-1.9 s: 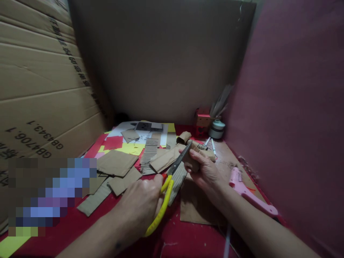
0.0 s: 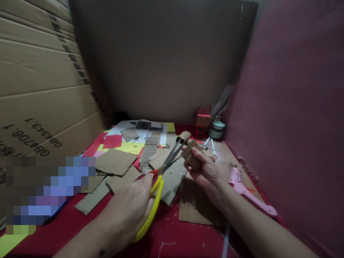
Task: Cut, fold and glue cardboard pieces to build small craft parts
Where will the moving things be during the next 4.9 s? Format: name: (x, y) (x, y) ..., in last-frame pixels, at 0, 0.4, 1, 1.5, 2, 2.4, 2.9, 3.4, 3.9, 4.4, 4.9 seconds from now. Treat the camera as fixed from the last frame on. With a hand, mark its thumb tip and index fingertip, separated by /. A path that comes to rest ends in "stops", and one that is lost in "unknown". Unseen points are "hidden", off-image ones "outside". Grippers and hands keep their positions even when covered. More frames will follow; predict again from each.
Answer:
right hand: (192, 150)/(191, 146) (191, 149)/(189, 146) (191, 150)/(189, 146) (191, 150)/(189, 146) (191, 150)/(189, 147) (191, 150)/(191, 146) (190, 151)/(191, 148) (189, 151)/(189, 148) (188, 153)/(187, 148) stops

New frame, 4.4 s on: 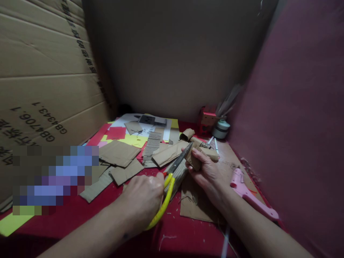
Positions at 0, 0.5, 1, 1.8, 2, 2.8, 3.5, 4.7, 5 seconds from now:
scissors with yellow and red handles: (169, 174) (171, 173) (171, 169) (172, 141) (175, 142) (165, 140) (164, 141) (160, 142) (160, 140)
small brown cardboard piece: (194, 157) (193, 156) (193, 155) (189, 160) (190, 158) (185, 155) (184, 158) stops
left hand: (156, 194)/(158, 191) (158, 200)/(161, 192) (159, 190)/(161, 183) (189, 162)/(182, 152) (187, 164)/(182, 157) (180, 157)/(175, 147) (183, 157)/(174, 146) (180, 154)/(176, 147) (179, 154)/(171, 145)
right hand: (192, 150)/(193, 147) (191, 150)/(192, 147) (192, 150)/(194, 148) (185, 157)/(183, 154) (186, 156)/(185, 154) (186, 157)/(180, 151) (185, 153)/(182, 158) (185, 154)/(181, 164) (186, 154)/(186, 162)

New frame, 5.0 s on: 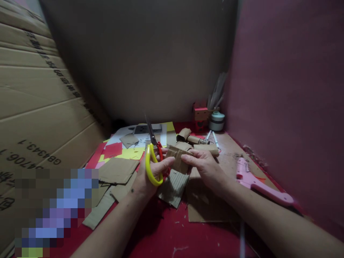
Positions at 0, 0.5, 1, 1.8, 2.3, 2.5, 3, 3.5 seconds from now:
scissors with yellow and red handles: (153, 148) (154, 149) (149, 148) (151, 149) (149, 148) (151, 148) (159, 149) (167, 152)
small brown cardboard piece: (178, 160) (177, 159) (175, 164) (176, 165) (176, 165) (177, 167) (181, 159) (181, 157)
left hand: (175, 158)/(166, 151) (173, 158)/(163, 150) (169, 158)/(160, 149) (171, 159)/(163, 152) (170, 158)/(163, 152) (171, 161)/(164, 151) (178, 165)/(172, 155) (181, 169)/(174, 157)
right hand: (182, 156)/(183, 165) (180, 157)/(176, 157) (177, 167)/(174, 165) (179, 167)/(173, 162) (187, 145)/(176, 160) (181, 155)/(176, 163) (182, 159)/(182, 158) (180, 161)/(180, 163)

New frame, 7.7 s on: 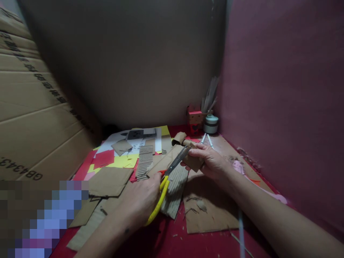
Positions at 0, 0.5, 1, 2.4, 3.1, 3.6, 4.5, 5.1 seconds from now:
scissors with yellow and red handles: (164, 178) (165, 178) hidden (168, 177) (169, 178) (170, 179) (133, 179) (133, 179)
small brown cardboard piece: (193, 157) (193, 157) (194, 157) (190, 160) (190, 162) (191, 162) (186, 162) (186, 165)
right hand: (189, 152)/(186, 148) (188, 152)/(186, 148) (189, 153)/(185, 146) (184, 157)/(186, 155) (184, 158)/(186, 156) (184, 158)/(185, 155) (187, 156)/(180, 150) (186, 157)/(178, 157)

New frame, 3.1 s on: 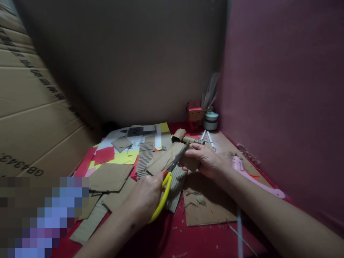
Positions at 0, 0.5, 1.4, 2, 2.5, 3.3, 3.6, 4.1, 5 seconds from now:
scissors with yellow and red handles: (168, 173) (170, 174) (132, 174) stops
small brown cardboard piece: (190, 158) (190, 158) (186, 158) (185, 161) (182, 156) (174, 166) (173, 164) (180, 153) (175, 161)
small brown cardboard piece: hidden hidden hidden hidden (171, 167) (158, 166) (158, 163) (155, 160) (165, 162)
left hand: (166, 185)/(167, 183) (166, 185)/(165, 187) (177, 162)/(176, 157) (178, 158)/(177, 154) (172, 166)/(174, 152) (158, 165)/(165, 152) (158, 162)/(160, 143) (172, 164)/(158, 135) (180, 175)/(174, 147)
right hand: (183, 154)/(185, 152) (183, 153)/(185, 151) (186, 152)/(179, 146) (185, 153)/(177, 153) (185, 163)/(177, 142) (178, 179)/(171, 155) (176, 176)/(173, 151) (179, 168)/(179, 145) (179, 177)/(175, 150)

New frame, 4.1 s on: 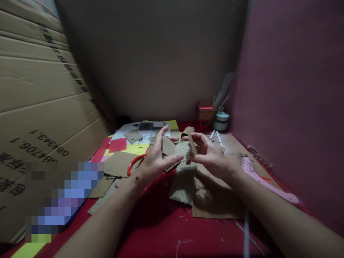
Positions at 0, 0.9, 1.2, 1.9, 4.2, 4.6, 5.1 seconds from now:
small brown cardboard piece: (192, 144) (186, 151) (188, 152) (187, 151) (163, 137) stops
small brown cardboard piece: (169, 148) (178, 151) (179, 152) (179, 151) (151, 135) stops
wide corrugated cardboard strip: (184, 176) (184, 176) (184, 176) (184, 176) (180, 150) (179, 157) (179, 153)
left hand: (183, 155)/(170, 128) (189, 167)/(184, 141) (189, 166)/(184, 140) (187, 163)/(185, 137) (151, 142)/(146, 132) (175, 147)/(177, 153) (177, 149)/(180, 146)
right hand: (189, 159)/(190, 138) (188, 168)/(185, 143) (187, 168)/(185, 144) (186, 169)/(182, 140) (193, 165)/(182, 161) (181, 181)/(166, 174) (184, 163)/(179, 156)

